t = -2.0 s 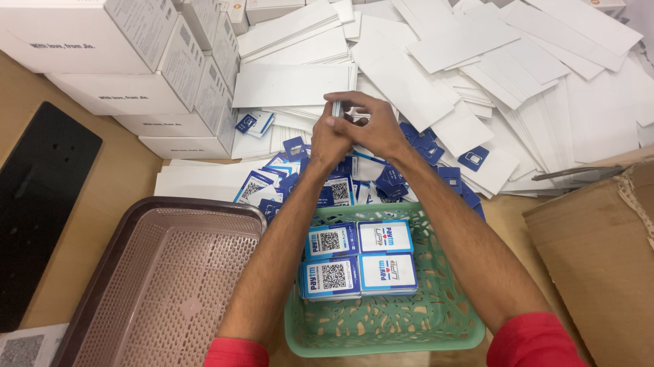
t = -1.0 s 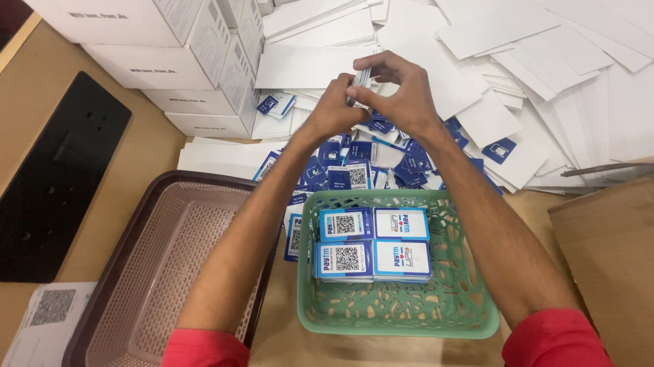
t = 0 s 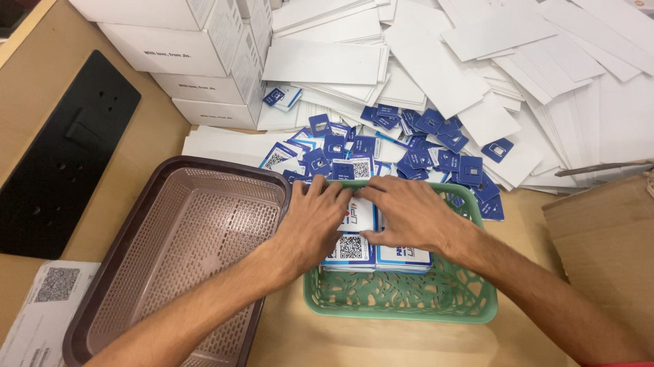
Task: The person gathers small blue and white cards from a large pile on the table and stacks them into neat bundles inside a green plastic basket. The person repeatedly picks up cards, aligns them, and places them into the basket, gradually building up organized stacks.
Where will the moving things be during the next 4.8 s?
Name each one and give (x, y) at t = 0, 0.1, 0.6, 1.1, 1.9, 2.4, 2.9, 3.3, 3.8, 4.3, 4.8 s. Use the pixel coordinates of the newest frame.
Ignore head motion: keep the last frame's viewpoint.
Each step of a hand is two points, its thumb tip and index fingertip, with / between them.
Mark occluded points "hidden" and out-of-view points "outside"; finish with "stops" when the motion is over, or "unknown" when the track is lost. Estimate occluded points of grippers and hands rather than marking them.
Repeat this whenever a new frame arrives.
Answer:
left hand: (328, 231)/(343, 194) (322, 230)/(341, 196) (321, 231)/(336, 203) (324, 234)/(340, 207) (326, 187)/(316, 166) (329, 198)/(324, 177) (330, 196)/(324, 177) (340, 197)/(321, 176) (333, 200)/(322, 175) (333, 207)/(322, 172) (339, 249)/(349, 171)
right hand: (365, 238)/(361, 192) (364, 238)/(361, 194) (362, 236)/(362, 205) (361, 235)/(364, 206) (354, 233)/(358, 202) (358, 231)/(359, 212) (362, 232)/(358, 217) (369, 224)/(358, 209) (359, 217)/(350, 208) (364, 220)/(349, 213) (380, 205)/(372, 193)

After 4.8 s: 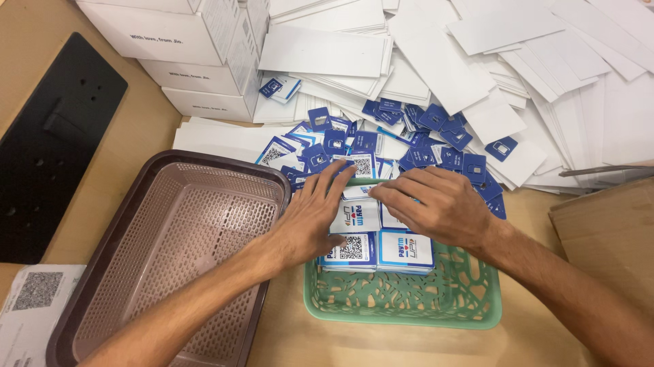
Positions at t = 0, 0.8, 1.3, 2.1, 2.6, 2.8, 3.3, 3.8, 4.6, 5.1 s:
few white Paytm cards: (360, 192) (345, 245) (341, 250) (348, 245) stops
few white Paytm cards: hidden hidden hidden hidden hidden hidden hidden hidden (402, 214) (402, 245)
left hand: (341, 248)/(353, 168) (320, 213)/(332, 169) (323, 219)/(310, 174) (324, 220)/(310, 174) (342, 278)/(362, 191) (342, 270)/(365, 192) (345, 276)/(364, 187) (340, 273)/(356, 189) (353, 274)/(359, 186) (361, 271)/(367, 222)
right hand: (385, 204)/(377, 192) (363, 266)/(356, 246) (352, 276)/(346, 249) (393, 259)/(377, 232) (420, 281)/(422, 217) (419, 274)/(415, 217) (404, 251)/(406, 214) (376, 226)/(376, 203) (422, 228)/(423, 215) (430, 270)/(431, 262)

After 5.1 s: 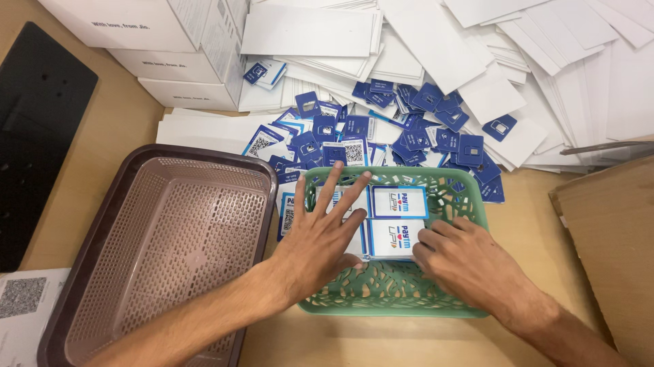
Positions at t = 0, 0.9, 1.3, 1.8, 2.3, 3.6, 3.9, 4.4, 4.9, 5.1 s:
left hand: (355, 266)/(360, 215) (347, 261)/(357, 225) (350, 263)/(360, 232) (303, 232)/(320, 208) (332, 242)/(341, 176) (333, 234)/(344, 176) (345, 189)/(331, 148) (347, 99)/(343, 94) (327, 112)/(326, 105) (332, 106)/(321, 94)
right hand: (427, 262)/(429, 254) (402, 257)/(393, 236) (404, 259)/(394, 237) (364, 221)/(359, 195) (405, 214)/(399, 201) (401, 262)/(395, 234) (404, 184)/(406, 175) (358, 135)/(360, 113) (363, 134)/(360, 111) (358, 131)/(341, 108)

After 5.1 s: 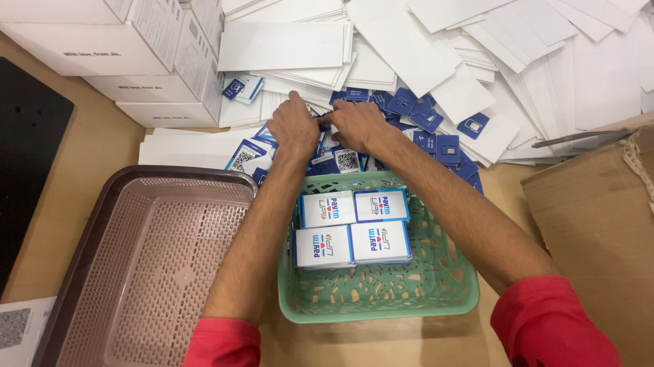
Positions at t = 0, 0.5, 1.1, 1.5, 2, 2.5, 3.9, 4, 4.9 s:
bundle of blue and white Paytm cards: hidden hidden hidden hidden hidden hidden (313, 116) (309, 117) (305, 104)
left hand: (311, 119)/(298, 107) (307, 116)/(305, 111) (304, 107)/(294, 89) (291, 102)/(288, 85) (290, 98)/(289, 83) (288, 87)/(287, 79) (278, 94)/(274, 84) (268, 105)/(257, 92) (283, 121)/(265, 104)
right hand: (336, 140)/(318, 120) (348, 140)/(360, 129) (326, 128)/(322, 119) (333, 137)/(323, 127) (332, 133)/(326, 129) (321, 153)/(322, 132) (315, 136)/(326, 118) (310, 136)/(320, 112) (302, 123)/(314, 101)

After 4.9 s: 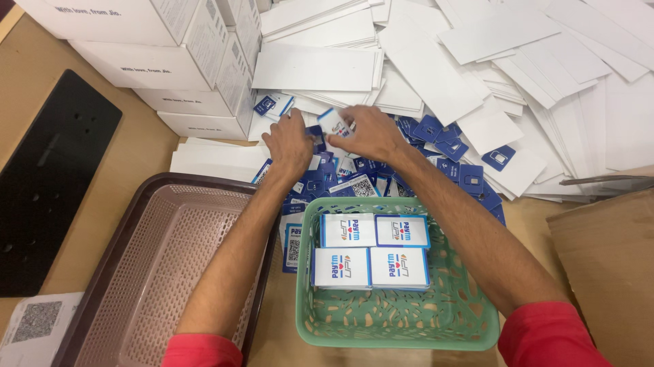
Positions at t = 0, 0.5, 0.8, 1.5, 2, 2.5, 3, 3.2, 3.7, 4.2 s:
bundle of blue and white Paytm cards: (335, 124) (350, 98) (337, 131) (339, 133) (342, 129) (349, 111) (374, 81) (382, 80) (368, 102) (357, 108)
loose bunch of blue QR cards: hidden hidden hidden hidden (308, 147) (319, 140) (348, 140) (347, 118) (350, 81) hidden
left hand: (312, 139)/(297, 122) (331, 131)/(334, 131) (303, 146)/(290, 136) (313, 172)/(314, 146) (305, 170)/(304, 149) (318, 147)/(319, 125) (340, 121)/(349, 118) (340, 103)/(342, 90) (349, 77)/(340, 84) (345, 87)/(340, 100)
right hand: (331, 142)/(343, 122) (339, 114)/(357, 88) (334, 149)/(346, 128) (338, 152)/(350, 134) (340, 149)/(352, 125) (342, 132)/(359, 110) (361, 89)/(381, 74) (370, 89)/(382, 81) (356, 122)/(375, 80) (355, 134)/(369, 90)

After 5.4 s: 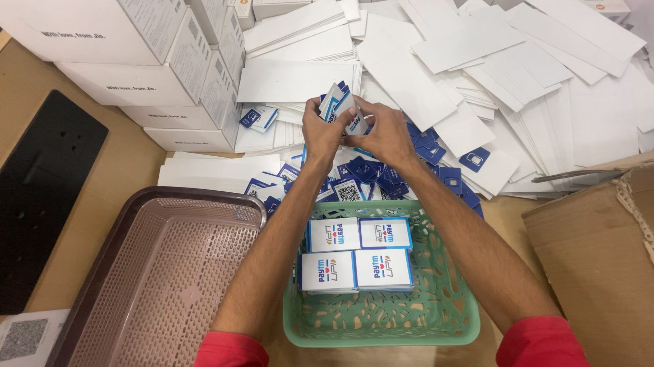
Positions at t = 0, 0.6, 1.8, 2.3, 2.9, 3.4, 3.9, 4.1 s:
left hand: (353, 110)/(331, 103) (358, 113)/(340, 96) (354, 130)/(359, 119) (355, 131)/(358, 116) (351, 121)/(353, 102) (362, 128)/(358, 106) (363, 129)/(360, 109) (363, 128)/(361, 111)
right hand: (341, 145)/(354, 96) (349, 135)/(360, 97) (345, 160)/(345, 81) (341, 161)/(336, 92) (339, 125)/(343, 93) (337, 125)/(346, 92) stops

